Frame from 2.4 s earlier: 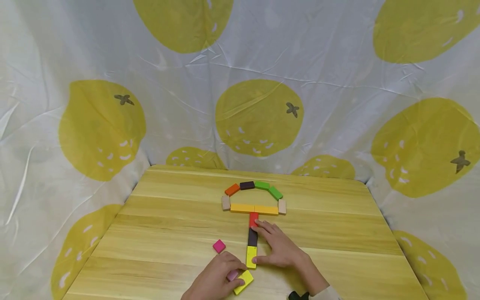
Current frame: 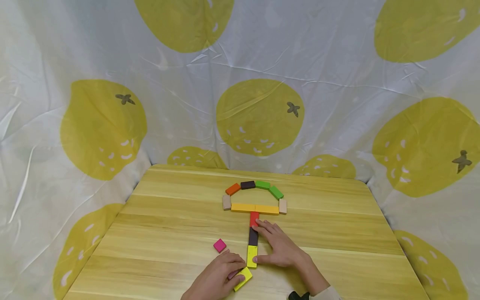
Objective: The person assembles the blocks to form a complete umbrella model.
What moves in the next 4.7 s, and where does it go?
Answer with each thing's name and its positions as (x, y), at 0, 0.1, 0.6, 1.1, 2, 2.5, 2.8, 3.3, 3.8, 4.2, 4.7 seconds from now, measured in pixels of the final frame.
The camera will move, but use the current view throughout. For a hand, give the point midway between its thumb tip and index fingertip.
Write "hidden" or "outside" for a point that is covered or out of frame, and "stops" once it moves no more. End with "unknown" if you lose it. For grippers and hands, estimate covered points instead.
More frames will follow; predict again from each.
light pink rectangular block: (232, 274) (232, 274) (227, 266) (225, 267) (223, 272) stops
left hand: (241, 273) (240, 270) (225, 263) (227, 270) (224, 274) (228, 276) (231, 280) (232, 285) (231, 286) (232, 284) (225, 270)

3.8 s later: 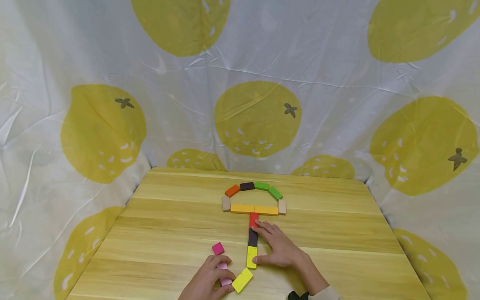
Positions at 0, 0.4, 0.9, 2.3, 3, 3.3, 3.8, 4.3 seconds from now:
left hand: (231, 287) (232, 285) (224, 271) (217, 247) (216, 252) (217, 253) stops

